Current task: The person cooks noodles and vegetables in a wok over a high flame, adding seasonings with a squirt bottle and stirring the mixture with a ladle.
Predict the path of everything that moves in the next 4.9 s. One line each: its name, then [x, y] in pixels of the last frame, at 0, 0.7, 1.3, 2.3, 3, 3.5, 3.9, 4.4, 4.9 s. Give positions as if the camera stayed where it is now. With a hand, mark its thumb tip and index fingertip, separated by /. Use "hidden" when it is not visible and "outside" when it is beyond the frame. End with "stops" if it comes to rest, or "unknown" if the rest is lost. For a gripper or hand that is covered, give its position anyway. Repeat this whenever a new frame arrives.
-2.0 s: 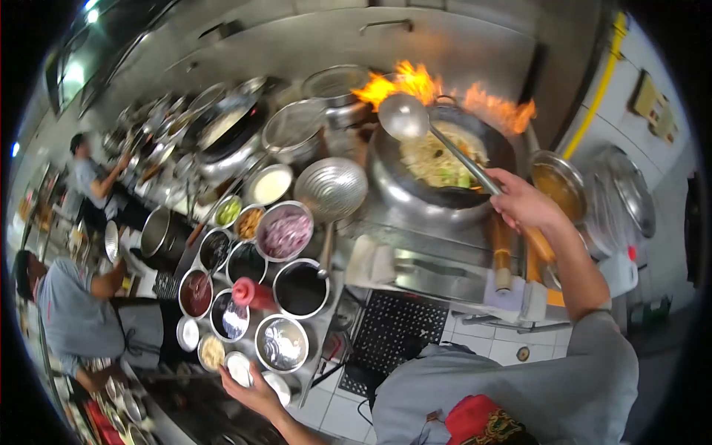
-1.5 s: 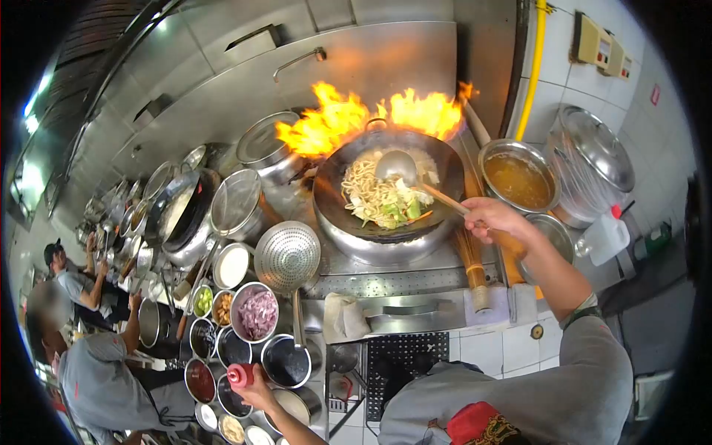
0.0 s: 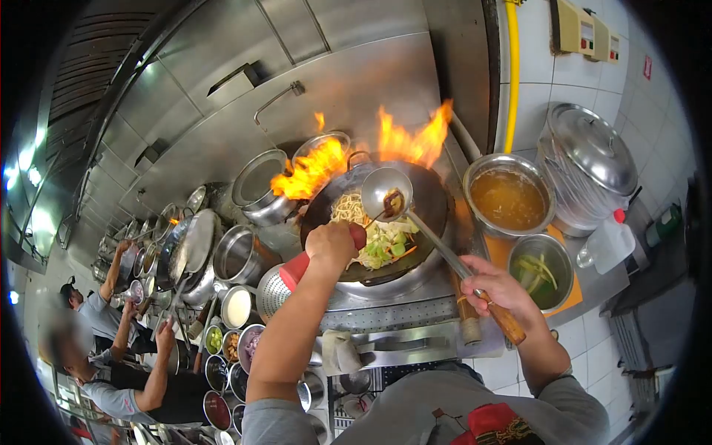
steel ladle with wooden handle: [436, 243] [425, 201] [333, 377] [322, 398] [407, 231] [423, 221] [395, 239] [422, 228] [434, 262]
red squeeze bottle: [317, 258] [254, 317] [244, 408] [255, 412] stops
left hand: [354, 254]/[344, 237] [256, 295]/[238, 288] [247, 398]/[224, 409] outside [399, 296]/[381, 279] [395, 284]/[386, 289] [389, 283]/[382, 282] [383, 282]/[381, 277] [381, 284]/[378, 279]
right hand: [467, 285]/[456, 266] [462, 246]/[454, 218] [381, 412]/[363, 392] [362, 435]/[345, 414] [435, 267]/[426, 242] [460, 247]/[440, 223] [437, 265]/[421, 242] [478, 271]/[457, 244] [507, 290]/[477, 261]

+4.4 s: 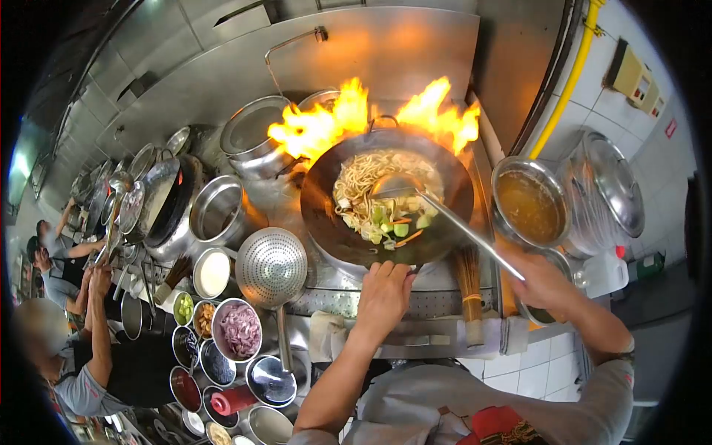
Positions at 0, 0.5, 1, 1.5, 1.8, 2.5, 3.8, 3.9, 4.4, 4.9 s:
steel ladle with wooden handle: [456, 220] [467, 259] [436, 238] [295, 127] [265, 139] [304, 222] [541, 204] stops
perforated steel skimmer: [271, 269] [271, 269] [271, 269] [273, 270] [276, 271] [284, 255] [246, 256] [248, 257] [240, 247] [248, 252]
bamboo wok brush: [471, 295] [471, 295] [471, 295] [471, 295] [471, 295] [471, 295] [471, 295] [470, 294] [373, 285] [295, 281]
left hand: [411, 276]/[408, 269] [407, 278]/[404, 271] [388, 291]/[380, 268] [292, 340]/[284, 331] [304, 343]/[304, 339] [280, 319]/[287, 322] [270, 355]/[259, 338] [275, 357]/[263, 338] [272, 358]/[250, 332] [269, 353]/[256, 330]
right hand: [514, 282]/[498, 248] [538, 306]/[518, 272] [487, 291]/[474, 256] [313, 162]/[314, 151] [257, 140]/[262, 140] [320, 237]/[327, 241] [531, 282]/[530, 270] [477, 322]/[487, 304] [409, 362]/[413, 313] [317, 312]/[307, 292]

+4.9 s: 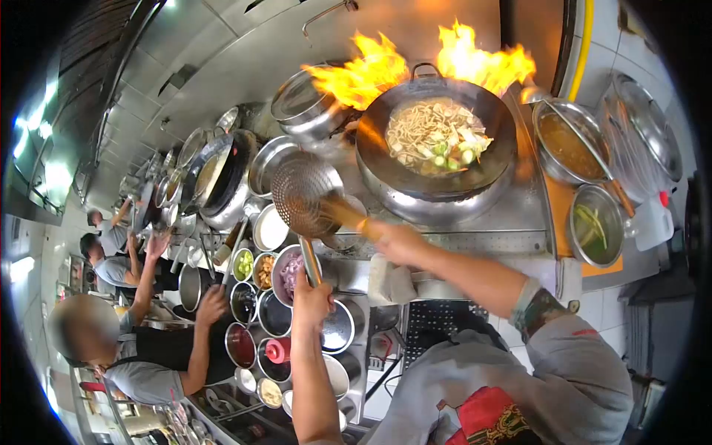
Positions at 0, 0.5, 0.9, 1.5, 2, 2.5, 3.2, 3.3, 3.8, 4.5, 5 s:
perforated steel skimmer: [307, 196] [318, 212] [318, 223] [312, 222] [311, 209] [300, 198] [286, 195] [284, 194] [269, 212] [313, 234] [301, 225]
bamboo wok brush: [354, 219] [332, 215] [353, 196] [328, 213] [355, 203] [363, 199] [365, 195] [334, 231] [368, 181] [297, 182] [329, 141]
left hand: [328, 287]/[316, 267] [298, 291]/[297, 284] [297, 301]/[297, 289] [295, 305]/[294, 294] [312, 306]/[307, 283] [310, 297]/[296, 270] [307, 301]/[285, 276] [308, 299]/[288, 275] [286, 322]/[270, 295] [235, 293]/[235, 290] [224, 289]/[223, 289]
right hand: [376, 246]/[366, 226] [365, 244]/[354, 221] [375, 231]/[367, 208] [358, 249]/[350, 224] [376, 232]/[369, 223] [381, 233]/[375, 209] [386, 232]/[377, 208] [384, 252]/[371, 234] [398, 209]/[391, 189] [353, 188]/[336, 177] [354, 145]/[341, 129]

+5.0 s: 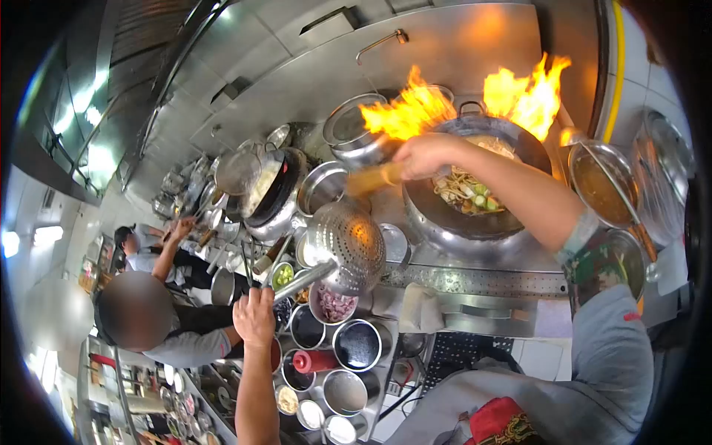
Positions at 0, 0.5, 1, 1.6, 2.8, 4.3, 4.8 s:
steel ladle with wooden handle: [614, 184] [614, 184] [614, 184] [614, 184] [614, 184] [609, 170] [390, 105]
perforated steel skimmer: [346, 249] [336, 203] [315, 230] [384, 244] [384, 238] stops
bamboo wok brush: [380, 176] [386, 189] [490, 298] [567, 275] stops
left hand: [266, 298]/[266, 298] [267, 266]/[267, 263] [335, 327]/[330, 320] [366, 314]/[364, 309] [426, 312]/[420, 314] [437, 305]/[424, 296] [337, 253]/[328, 251]
right hand: [404, 182]/[392, 165] [430, 218]/[412, 191] [519, 344]/[522, 308] [577, 308]/[585, 285] [571, 321]/[575, 292] [635, 230]/[636, 218] [407, 129]/[405, 119]

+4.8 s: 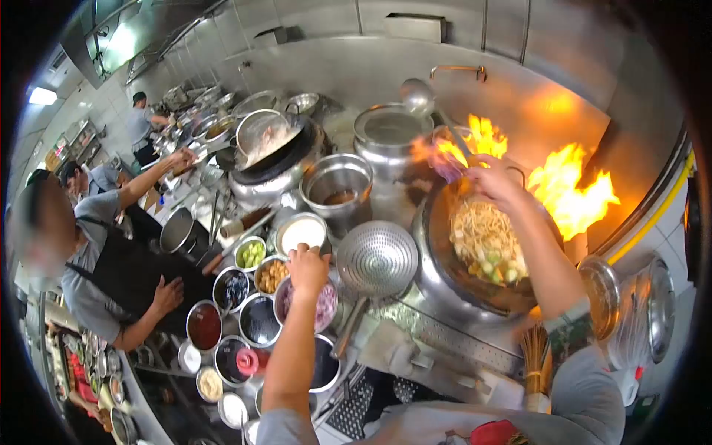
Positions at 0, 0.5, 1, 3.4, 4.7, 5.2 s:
steel ladle with wooden handle: [454, 136] [415, 143] [443, 137] [556, 171] [600, 302] [600, 302]
bamboo wok brush: [536, 369] [536, 369] [536, 369] [536, 369] [534, 364] [450, 328]
left hand: [328, 258]/[319, 251] [315, 212]/[309, 221] [328, 210]/[331, 222] [362, 374]/[355, 347] [408, 353]/[385, 337] [404, 364]/[389, 354]
right hand: [470, 172]/[468, 160] [427, 140]/[429, 142] [450, 160]/[452, 166] [564, 177]/[569, 176] [527, 399]/[544, 381] [478, 360]/[473, 339]

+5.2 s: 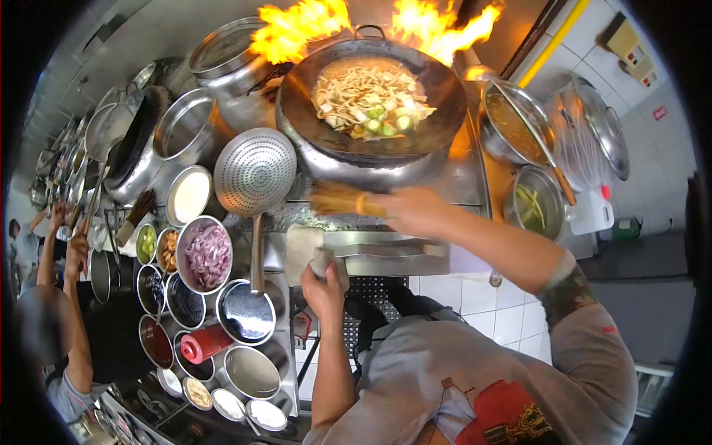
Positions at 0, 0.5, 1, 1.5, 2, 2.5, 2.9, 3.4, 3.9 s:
bamboo wok brush: [356, 202] [494, 196] [492, 194] [323, 207] [306, 212] [452, 210] [483, 176] [482, 202] [492, 196]
folded gray cloth: [323, 263] [346, 233] [377, 228] [320, 257] [325, 262] stops
left hand: [334, 265]/[314, 262] [354, 241]/[352, 219] [391, 242]/[380, 225] [328, 259]/[307, 252] [283, 237]/[260, 226] [271, 263]/[254, 240] [274, 266]/[255, 242] [329, 320]/[306, 295] [336, 324]/[323, 303]
right hand: [408, 224]/[390, 203] [526, 218]/[513, 198] [525, 225]/[513, 199] [353, 216]/[351, 209] [341, 216]/[338, 209] [488, 222]/[487, 218] [501, 192]/[502, 190] [491, 208]/[498, 208] [500, 215]/[499, 211]

